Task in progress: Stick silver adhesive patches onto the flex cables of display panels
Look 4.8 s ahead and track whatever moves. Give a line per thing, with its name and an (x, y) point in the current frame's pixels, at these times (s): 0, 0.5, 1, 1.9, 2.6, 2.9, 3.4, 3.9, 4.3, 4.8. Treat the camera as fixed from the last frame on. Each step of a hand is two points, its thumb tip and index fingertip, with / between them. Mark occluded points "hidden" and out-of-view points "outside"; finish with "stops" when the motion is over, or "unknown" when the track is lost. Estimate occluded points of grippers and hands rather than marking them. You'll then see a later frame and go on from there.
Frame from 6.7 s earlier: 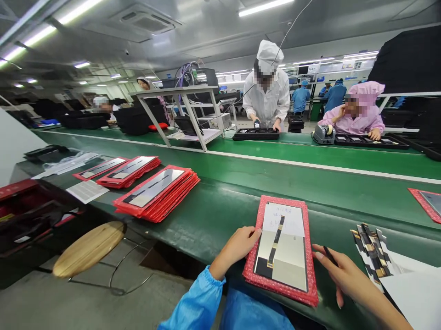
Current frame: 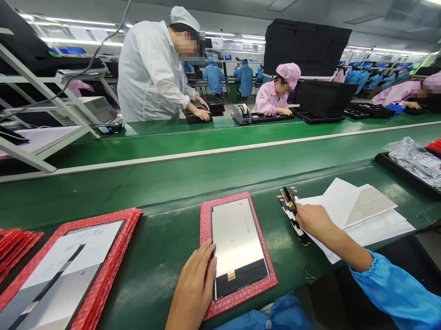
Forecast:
black tweezers: (292, 202) (303, 204) (284, 229) (263, 251) (236, 238) stops
black flex cable with gold connectors: (288, 199) (288, 195) (267, 218) (258, 250) (233, 241) stops
left hand: (216, 266)/(217, 245) (215, 266)/(218, 246) (212, 268)/(216, 248) (236, 300)/(241, 294) (226, 293)/(230, 282) (227, 296)/(231, 282) (225, 291)/(227, 275) (232, 291)/(233, 271) (234, 298)/(233, 280) (237, 299)/(233, 277)
right hand: (298, 216)/(301, 213) (295, 207)/(301, 212) (267, 240)/(272, 243) (246, 269)/(256, 280) (225, 257)/(238, 256) (226, 257)/(238, 257) stops

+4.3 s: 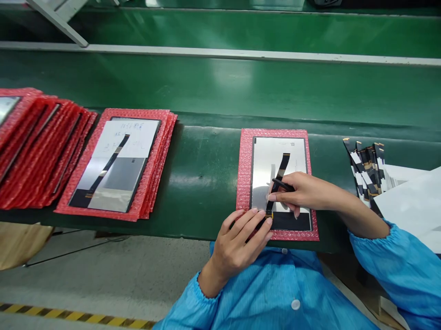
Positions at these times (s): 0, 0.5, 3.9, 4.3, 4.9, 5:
black tweezers: (284, 185) (283, 185) (432, 267) outside outside outside
right hand: (271, 200)/(286, 206) (271, 201)/(282, 207) (358, 268)/(343, 273) outside outside outside

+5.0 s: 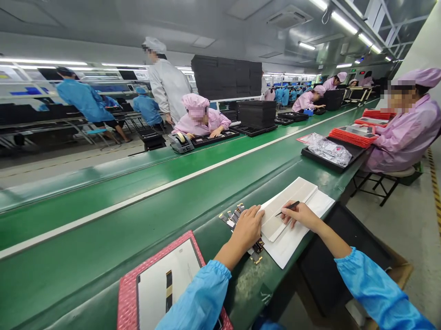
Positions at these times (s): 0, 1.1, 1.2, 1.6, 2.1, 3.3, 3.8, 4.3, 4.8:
black tweezers: (288, 208) (287, 206) (286, 205) (288, 207) (290, 209) (312, 237) (261, 270) (238, 278) (236, 296)
silver adhesive patch: (273, 228) (273, 228) (273, 228) (273, 228) (275, 228) (267, 246) (218, 285) (191, 324) outside
left hand: (262, 220)/(270, 211) (267, 222)/(274, 213) (267, 222)/(274, 213) (268, 223)/(275, 213) (268, 222)/(275, 213) (260, 214)/(265, 207) (211, 296)/(208, 304) outside outside
right hand: (282, 211)/(283, 211) (283, 210)/(283, 209) (282, 210)/(282, 208) (283, 212)/(282, 211) (285, 212)/(285, 213) (300, 241)/(297, 240) (250, 279)/(249, 278) (228, 291)/(230, 299) (225, 309)/(227, 316)

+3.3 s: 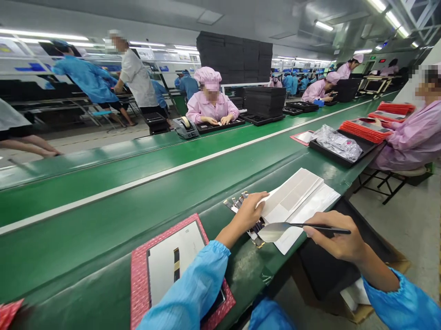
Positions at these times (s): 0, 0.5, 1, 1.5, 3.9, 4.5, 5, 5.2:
black tweezers: (318, 227) (265, 254) (242, 259) (239, 275) stops
silver adhesive patch: (273, 232) (223, 265) (195, 296) (198, 306) (199, 303) stops
left hand: (265, 203)/(270, 196) (217, 273)/(213, 279) (181, 319)/outside outside outside stops
right hand: (306, 230)/(303, 229) (254, 261)/(254, 261) (232, 270)/(234, 277) (228, 285)/(231, 291) (229, 288)/(223, 289) (227, 287)/(224, 286) stops

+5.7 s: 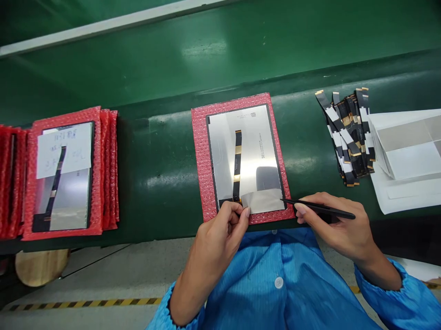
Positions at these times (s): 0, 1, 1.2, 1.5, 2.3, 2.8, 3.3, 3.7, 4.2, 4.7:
black tweezers: (319, 208) (319, 208) (319, 208) (319, 208) (330, 200) (340, 204) (298, 211) (293, 198) (291, 203) (288, 200)
left hand: (249, 216)/(244, 217) (251, 217)/(244, 215) (248, 216)/(235, 211) (235, 215)/(226, 206) (258, 212)/(241, 188) (280, 222)/(285, 199) (259, 230)/(263, 211) (272, 232)/(275, 207) (257, 228)/(257, 205) (246, 229)/(246, 212)
right hand: (299, 209)/(294, 204) (299, 209)/(294, 205) (298, 210)/(294, 205) (299, 210)/(295, 206) (312, 200)/(308, 192) (321, 202)/(312, 179) (292, 213)/(273, 200) (291, 211)/(271, 198) (297, 215)/(274, 207) (297, 216)/(273, 209)

